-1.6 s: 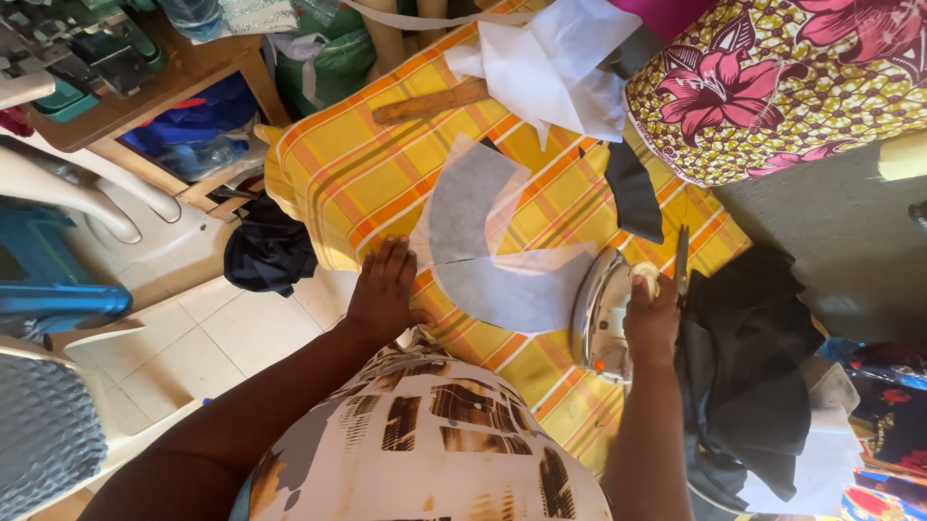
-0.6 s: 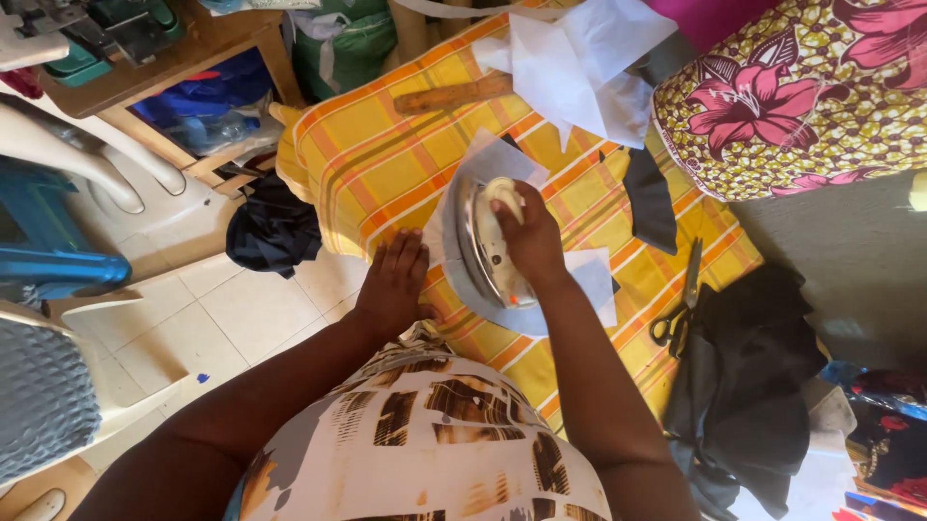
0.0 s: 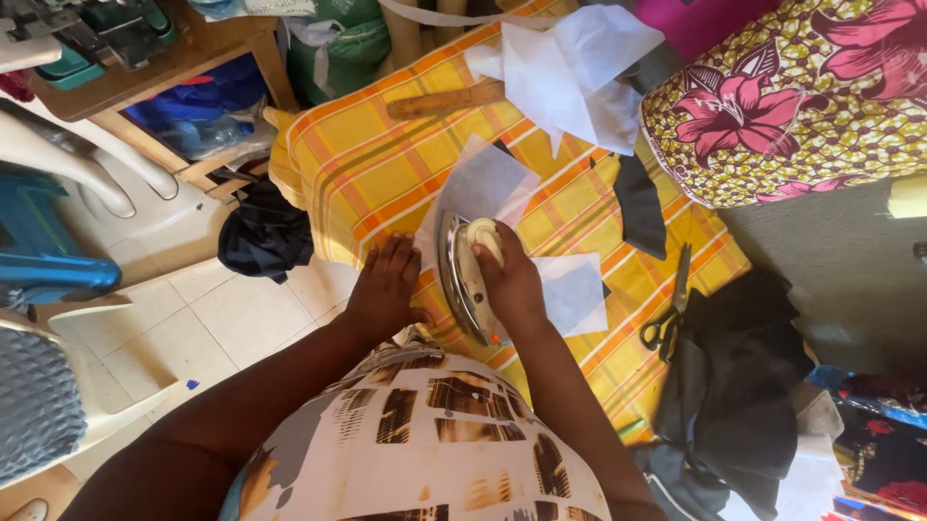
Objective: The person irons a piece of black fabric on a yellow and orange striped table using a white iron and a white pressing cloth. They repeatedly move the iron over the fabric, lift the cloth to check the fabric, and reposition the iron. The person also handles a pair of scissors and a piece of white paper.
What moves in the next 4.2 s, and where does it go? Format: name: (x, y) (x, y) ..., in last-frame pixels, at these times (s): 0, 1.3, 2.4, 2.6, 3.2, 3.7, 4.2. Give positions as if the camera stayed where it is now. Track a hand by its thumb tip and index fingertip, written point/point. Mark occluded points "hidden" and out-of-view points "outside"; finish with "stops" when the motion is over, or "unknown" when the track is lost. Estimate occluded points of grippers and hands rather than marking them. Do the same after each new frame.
white iron: (472, 278) (603, 287) (575, 310) (597, 282) (577, 330) (511, 254) (505, 178)
left hand: (430, 324)/(418, 253) (430, 321)/(438, 261) (520, 310)/(510, 240) (520, 310)/(511, 240) (441, 212)/(443, 179) (430, 201)/(436, 187) (420, 211)/(429, 200)
right hand: (477, 246)/(494, 225) (634, 243)/(648, 245) (598, 279)/(620, 274) (632, 244)/(644, 244) (584, 311)/(593, 294) (519, 216)/(540, 211) (526, 123)/(542, 131)

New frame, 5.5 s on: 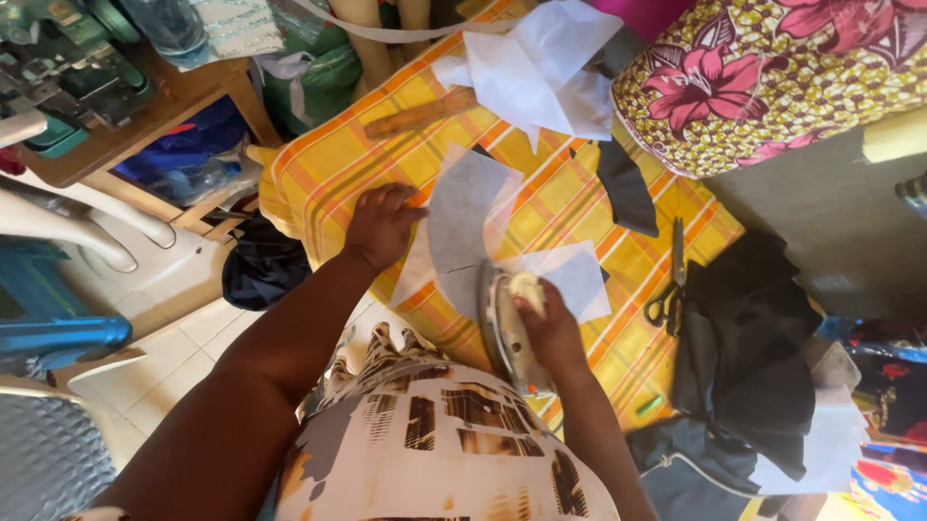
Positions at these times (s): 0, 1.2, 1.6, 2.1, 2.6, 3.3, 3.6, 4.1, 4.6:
white iron: (513, 324) (593, 313) (531, 311) (499, 221) (487, 201) (470, 242) (481, 311) (568, 310) (621, 286)
left hand: (412, 220)/(423, 215) (470, 298)/(474, 252) (433, 223)/(433, 212) (431, 225)/(433, 215) (426, 224)/(433, 209) (419, 218)/(425, 187) (428, 229)/(439, 213) (501, 260)/(491, 220) (515, 289)/(499, 234)
right hand: (508, 298)/(532, 281) (600, 294)/(605, 276) (526, 297)/(528, 271) (507, 174)/(527, 173) (496, 147)/(517, 153) (461, 206)/(473, 195) (476, 302)/(479, 274) (571, 292)/(595, 267) (634, 252)/(656, 251)

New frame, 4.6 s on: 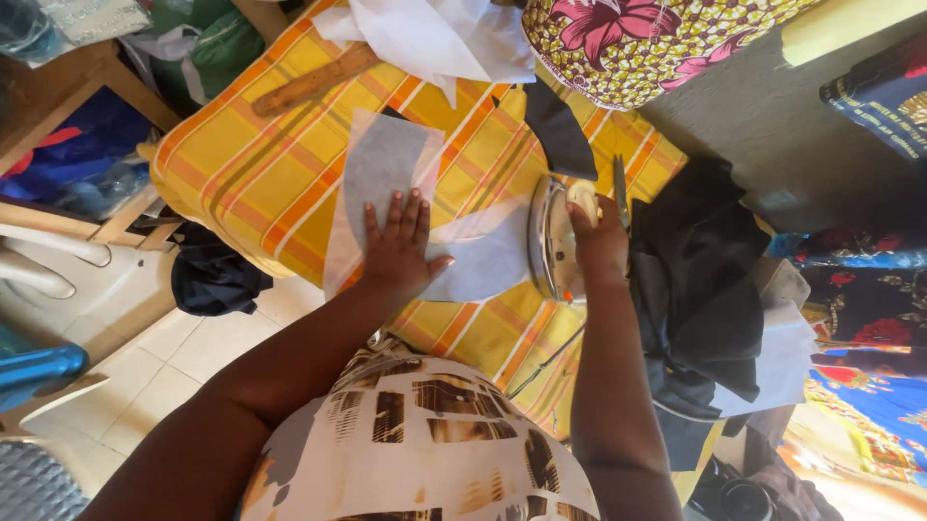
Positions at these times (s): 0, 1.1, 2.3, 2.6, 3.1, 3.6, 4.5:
white iron: (562, 239) (403, 210) (430, 253) (410, 190) (395, 145) (371, 245) (547, 250)
left hand: (451, 261)/(425, 206) (340, 205)/(338, 189) (350, 206)/(349, 197) (348, 209)/(346, 200) (341, 205)/(340, 188) (329, 200)/(335, 174) (336, 209)/(347, 196)
right hand: (569, 202)/(594, 196) (397, 174)/(419, 153) (433, 220)/(453, 203) (409, 141)/(429, 122) (395, 85)/(417, 73) (362, 209)/(374, 182) (566, 212)/(589, 196)

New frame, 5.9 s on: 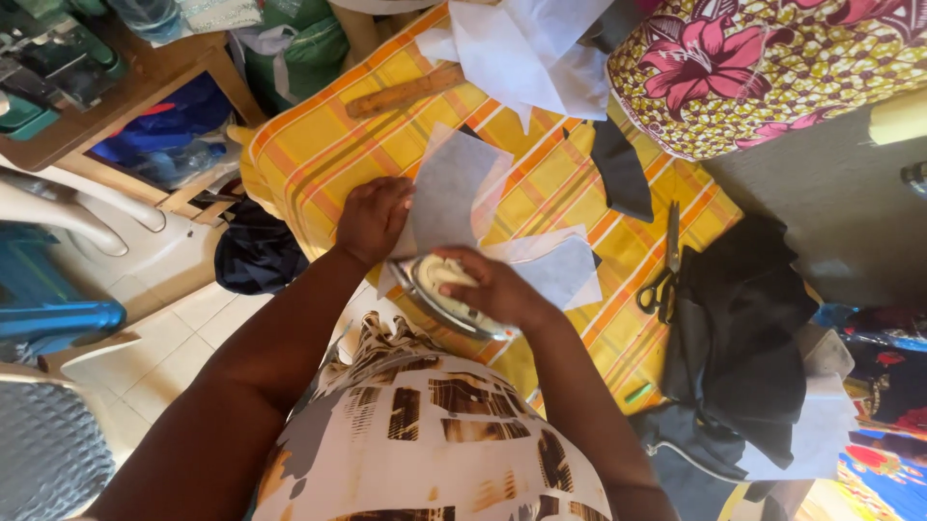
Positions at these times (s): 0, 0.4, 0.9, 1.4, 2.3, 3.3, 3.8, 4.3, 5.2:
white iron: (449, 297) (529, 307) (618, 282) (606, 285) (570, 297) (668, 370) (640, 368) (615, 355) (603, 318)
black fabric piece with white backing cloth: (463, 224) (463, 224) (463, 224) (457, 246) (481, 255) (529, 247) (658, 250) (579, 256) (482, 138)
left hand: (410, 200)/(412, 179) (474, 232)/(464, 199) (506, 280)/(495, 226) (433, 164)/(414, 142) (500, 209)/(501, 205) (534, 228)/(522, 223) (697, 193)/(701, 185) (554, 278)/(540, 256) (515, 154)/(504, 94)
right hand: (439, 289)/(430, 252) (540, 287)/(558, 257) (643, 249)/(666, 240) (617, 255)/(633, 235) (572, 291)/(568, 257) (696, 355)/(713, 345) (659, 349)/(673, 334) (626, 342)/(642, 321) (643, 301)/(636, 290)

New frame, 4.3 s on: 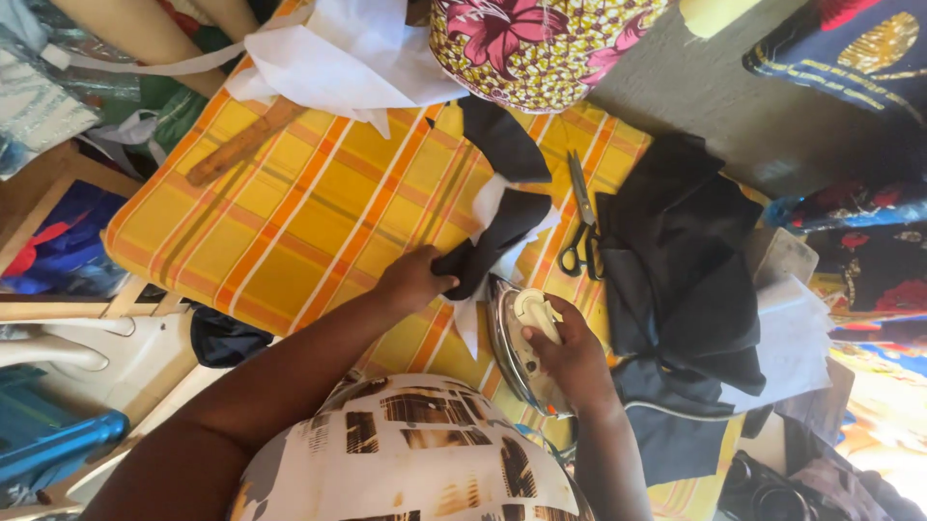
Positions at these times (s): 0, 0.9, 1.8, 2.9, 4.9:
white iron: (527, 344) (502, 312) (503, 284) stops
black fabric piece with white backing cloth: (495, 243) (277, 183) (157, 300) (739, 406) (746, 324)
left hand: (457, 281)/(442, 261) (240, 211)/(218, 148) (111, 305)/(75, 307) (396, 367)/(369, 309) (391, 370)/(366, 300)
right hand: (527, 331)/(546, 301) (529, 284)/(525, 273) (565, 336)/(569, 324) (807, 421)/(809, 431) outside

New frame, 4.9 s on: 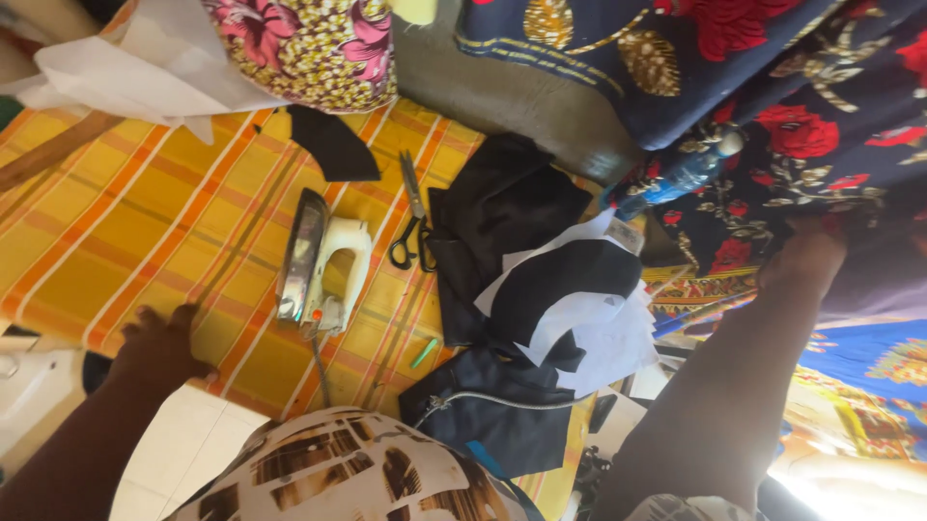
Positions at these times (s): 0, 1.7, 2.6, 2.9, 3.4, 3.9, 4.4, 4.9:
curved black fabric piece: (332, 145) (344, 153) (86, 238) (141, 341) (130, 370) (170, 268) (165, 280) (144, 273)
left hand: (215, 375)/(189, 303) (211, 377)/(189, 311) (178, 317)/(223, 259) (165, 361)/(193, 330) (95, 355)/(104, 319) (106, 252)/(90, 195) (90, 229)/(78, 187) (78, 219)/(60, 172)
right hand: (785, 216)/(803, 207) (388, 189)/(390, 189) (198, 239)/(181, 242) (205, 341)/(168, 353) (211, 377)/(216, 375) (219, 301)/(237, 280) (224, 299)/(262, 281) (234, 308)/(246, 290)

